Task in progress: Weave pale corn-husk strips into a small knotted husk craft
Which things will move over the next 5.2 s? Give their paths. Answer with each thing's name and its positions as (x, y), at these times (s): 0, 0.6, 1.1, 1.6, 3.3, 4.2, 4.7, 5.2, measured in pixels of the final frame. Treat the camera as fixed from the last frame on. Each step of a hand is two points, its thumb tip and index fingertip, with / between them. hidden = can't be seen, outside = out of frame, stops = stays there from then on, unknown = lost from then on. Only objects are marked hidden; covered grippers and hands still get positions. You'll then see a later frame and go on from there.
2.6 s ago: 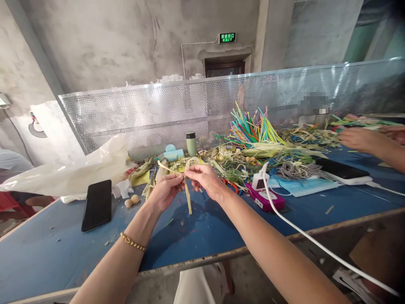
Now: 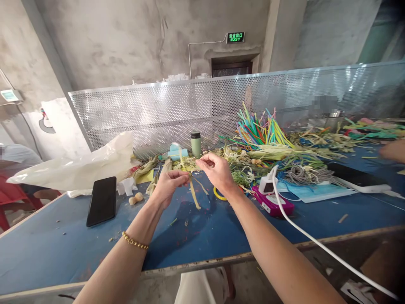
right hand: (196, 162)/(197, 165) (192, 175)/(189, 173) (191, 175)/(188, 177) (192, 175)/(188, 177) (189, 174)/(188, 180) (188, 171)/(191, 175) (185, 169)/(189, 176) (188, 175)/(193, 181)

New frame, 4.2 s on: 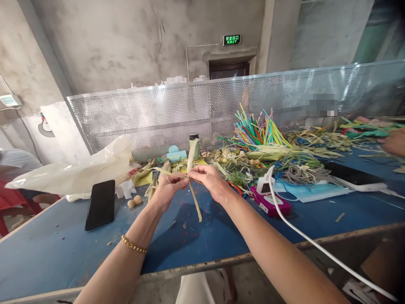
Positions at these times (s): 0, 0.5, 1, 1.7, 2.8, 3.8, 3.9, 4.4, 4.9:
right hand: (186, 173)/(189, 177) (183, 170)/(186, 177) (186, 177)/(191, 182) (187, 179)/(187, 180) (185, 172)/(187, 176) (190, 168)/(190, 175) (192, 167)/(194, 176) (184, 174)/(192, 180) (187, 170)/(193, 180)

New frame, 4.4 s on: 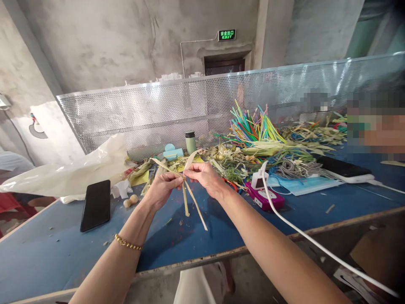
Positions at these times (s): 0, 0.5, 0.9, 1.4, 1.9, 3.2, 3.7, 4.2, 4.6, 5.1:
pale woven corn-husk strips: (184, 177) (179, 172) (179, 174) (177, 175) (176, 176) (186, 177) (189, 182) (189, 183) (188, 183) (185, 182)
left hand: (188, 179)/(183, 184) (183, 173)/(179, 178) (181, 173)/(179, 177) (180, 172)/(177, 178) (180, 172)/(176, 178) (190, 181)/(187, 184) (193, 186)/(190, 191) (192, 186)/(187, 191) (192, 189)/(186, 194) (189, 189)/(185, 192)
right hand: (180, 171)/(187, 177) (183, 167)/(189, 177) (182, 177)/(183, 183) (177, 179)/(181, 188) (176, 178)/(183, 187) (184, 167)/(183, 169) (183, 164)/(181, 169) (184, 168)/(181, 169) (183, 166)/(186, 172) (183, 170)/(181, 168)

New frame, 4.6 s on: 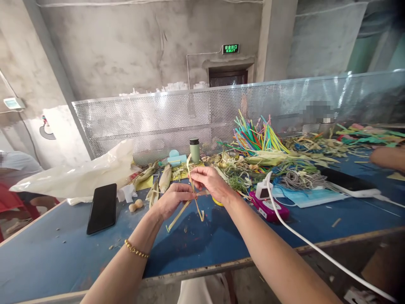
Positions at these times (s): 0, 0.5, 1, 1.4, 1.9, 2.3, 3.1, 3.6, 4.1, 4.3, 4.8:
pale woven corn-husk strips: (193, 190) (190, 189) (183, 196) (188, 195) (185, 191) (185, 191) (183, 188) (183, 186) (183, 186) (183, 188) (184, 191)
left hand: (196, 196)/(191, 201) (193, 197)/(190, 199) (186, 199)/(182, 202) (190, 197)/(186, 198) (190, 195)/(185, 197) (190, 192)/(184, 195) (182, 191)/(182, 195) (181, 188)/(182, 193) (184, 189)/(183, 193) (186, 190)/(184, 193) (186, 196)/(184, 196)
right hand: (189, 174)/(191, 180) (188, 177)/(186, 175) (183, 181)/(185, 181) (186, 179)/(187, 179) (180, 186)/(186, 187) (183, 186)/(184, 185) (184, 188)/(182, 182) (181, 187)/(183, 185) (186, 188)/(184, 186) (184, 185)/(185, 186) (182, 181)/(184, 181)

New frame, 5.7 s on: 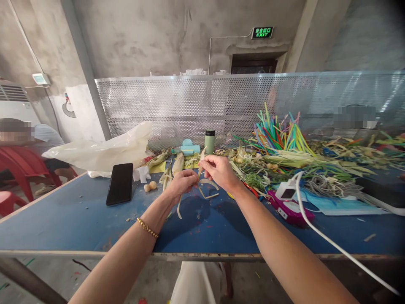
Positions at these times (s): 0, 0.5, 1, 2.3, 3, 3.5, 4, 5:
left hand: (202, 179)/(198, 182) (206, 181)/(202, 183) (205, 180)/(202, 184) (204, 174)/(198, 182) (204, 173)/(200, 178) (200, 170)/(198, 175) (201, 172)/(197, 175) (202, 173)/(196, 174)
right hand: (198, 162)/(202, 171) (198, 160)/(203, 168) (200, 169)/(202, 174) (203, 178)/(200, 182) (202, 178)/(198, 181) (212, 178)/(203, 182) (194, 184)/(194, 191) (197, 178)/(197, 185)

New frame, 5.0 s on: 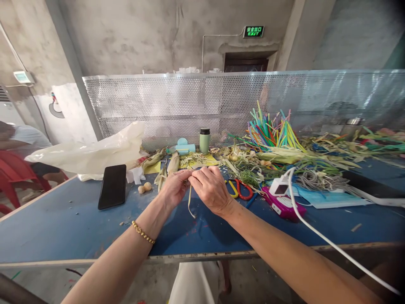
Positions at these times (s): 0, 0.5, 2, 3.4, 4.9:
pale woven corn-husk strips: (191, 176) (191, 177) (194, 174) (200, 174) (194, 177)
left hand: (197, 172)/(191, 173) (197, 174)/(190, 175) (198, 171)/(192, 175) (203, 174)/(199, 179) (196, 175)/(191, 182)
right hand: (192, 178)/(192, 184) (192, 180)/(193, 186) (196, 174)/(193, 180) (204, 168)/(207, 172) (196, 179)/(199, 185)

